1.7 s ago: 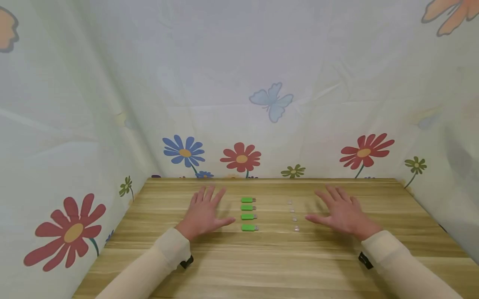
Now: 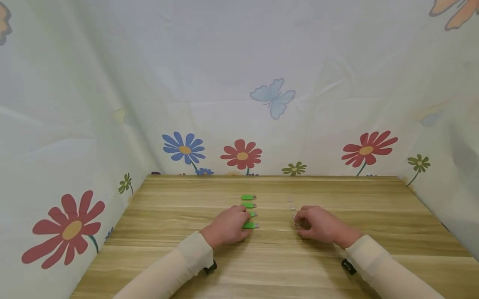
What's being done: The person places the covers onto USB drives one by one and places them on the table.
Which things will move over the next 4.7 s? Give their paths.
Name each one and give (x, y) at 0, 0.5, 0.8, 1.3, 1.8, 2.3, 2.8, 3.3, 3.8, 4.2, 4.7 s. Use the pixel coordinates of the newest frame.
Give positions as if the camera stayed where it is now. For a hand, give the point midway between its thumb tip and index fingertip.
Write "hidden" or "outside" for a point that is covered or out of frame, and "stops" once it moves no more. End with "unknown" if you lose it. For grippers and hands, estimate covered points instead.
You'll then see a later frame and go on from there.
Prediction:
green USB drive: (250, 225) (251, 226) (251, 226) (252, 227) (252, 227) (251, 227) (251, 224) (250, 224) (252, 227) (254, 226) (261, 227)
clear plastic USB cap: (297, 226) (297, 226) (297, 226) (297, 228) (297, 227) (297, 227) (296, 224) (293, 226) (286, 227) (282, 227) (279, 227)
left hand: (253, 224) (253, 226) (252, 227) (251, 227) (249, 227) (249, 228) (252, 225) (253, 224) (255, 227) (258, 226) (264, 227)
right hand: (298, 226) (298, 226) (298, 225) (299, 225) (300, 226) (300, 226) (300, 223) (295, 227) (288, 228) (284, 227) (280, 228)

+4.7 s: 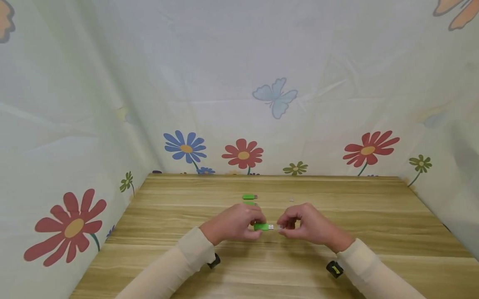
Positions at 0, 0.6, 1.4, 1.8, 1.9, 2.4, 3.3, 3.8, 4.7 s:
left hand: (265, 226) (267, 227) (269, 227) (269, 228) (269, 228) (270, 229) (269, 228) (271, 225) (275, 225)

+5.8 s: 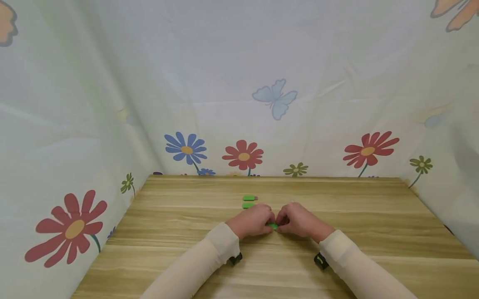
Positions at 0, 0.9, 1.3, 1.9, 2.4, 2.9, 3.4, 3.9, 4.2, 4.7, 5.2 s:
left hand: (276, 227) (266, 214) (254, 214) (250, 215) (251, 215) (252, 216) (253, 216) (250, 215) (249, 214) (248, 214) (252, 214)
right hand: (279, 226) (286, 215) (293, 213) (297, 216) (297, 216) (297, 216) (297, 216) (297, 216) (297, 216) (297, 216) (292, 214)

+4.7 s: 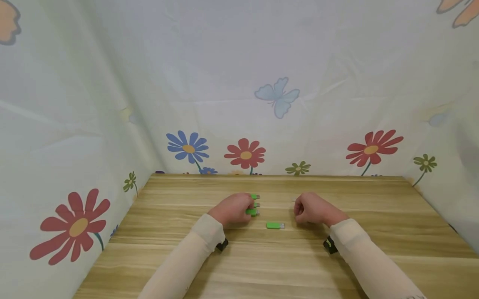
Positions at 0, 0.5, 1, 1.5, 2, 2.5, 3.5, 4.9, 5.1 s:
green USB drive: (252, 212) (253, 212) (259, 214) (265, 215) (268, 217) (269, 217) (271, 217) stops
clear plastic USB cap: (296, 214) (292, 213) (286, 215) (283, 217) stops
left hand: (250, 213) (254, 213) (261, 215) (268, 216) (271, 218) (271, 218) (273, 220) (271, 213) (271, 216)
right hand: (300, 215) (294, 213) (287, 213) (285, 217) stops

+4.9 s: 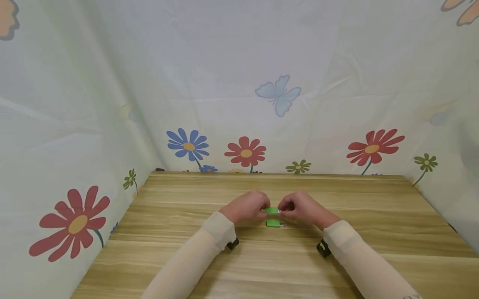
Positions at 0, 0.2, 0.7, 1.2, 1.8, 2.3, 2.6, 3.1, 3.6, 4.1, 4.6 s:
left hand: (271, 212) (270, 214) (270, 215) (270, 215) (268, 213) (261, 202) (255, 201) (254, 203) stops
right hand: (281, 212) (282, 213) (282, 214) (282, 214) (283, 213) (289, 203) (295, 200) (297, 204) stops

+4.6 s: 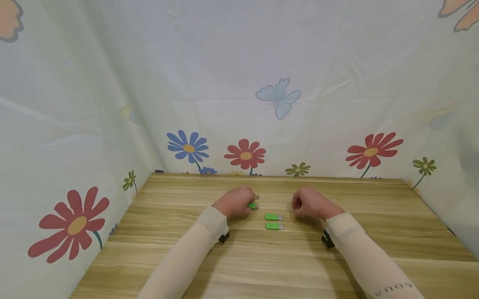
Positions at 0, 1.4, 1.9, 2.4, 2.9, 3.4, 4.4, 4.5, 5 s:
green USB drive: (252, 206) (264, 214) (266, 216) (267, 217) (266, 217) (268, 217) (267, 214) (267, 213) (270, 202)
clear plastic USB cap: (294, 209) (283, 215) (280, 217) (279, 217) (278, 217) (277, 217) (275, 214) (275, 213) (277, 202)
left hand: (251, 206) (268, 215) (269, 217) (269, 217) (269, 217) (271, 218) (271, 217) (272, 215) (271, 203)
right hand: (298, 208) (284, 215) (281, 217) (279, 217) (279, 217) (278, 217) (273, 214) (273, 212) (276, 203)

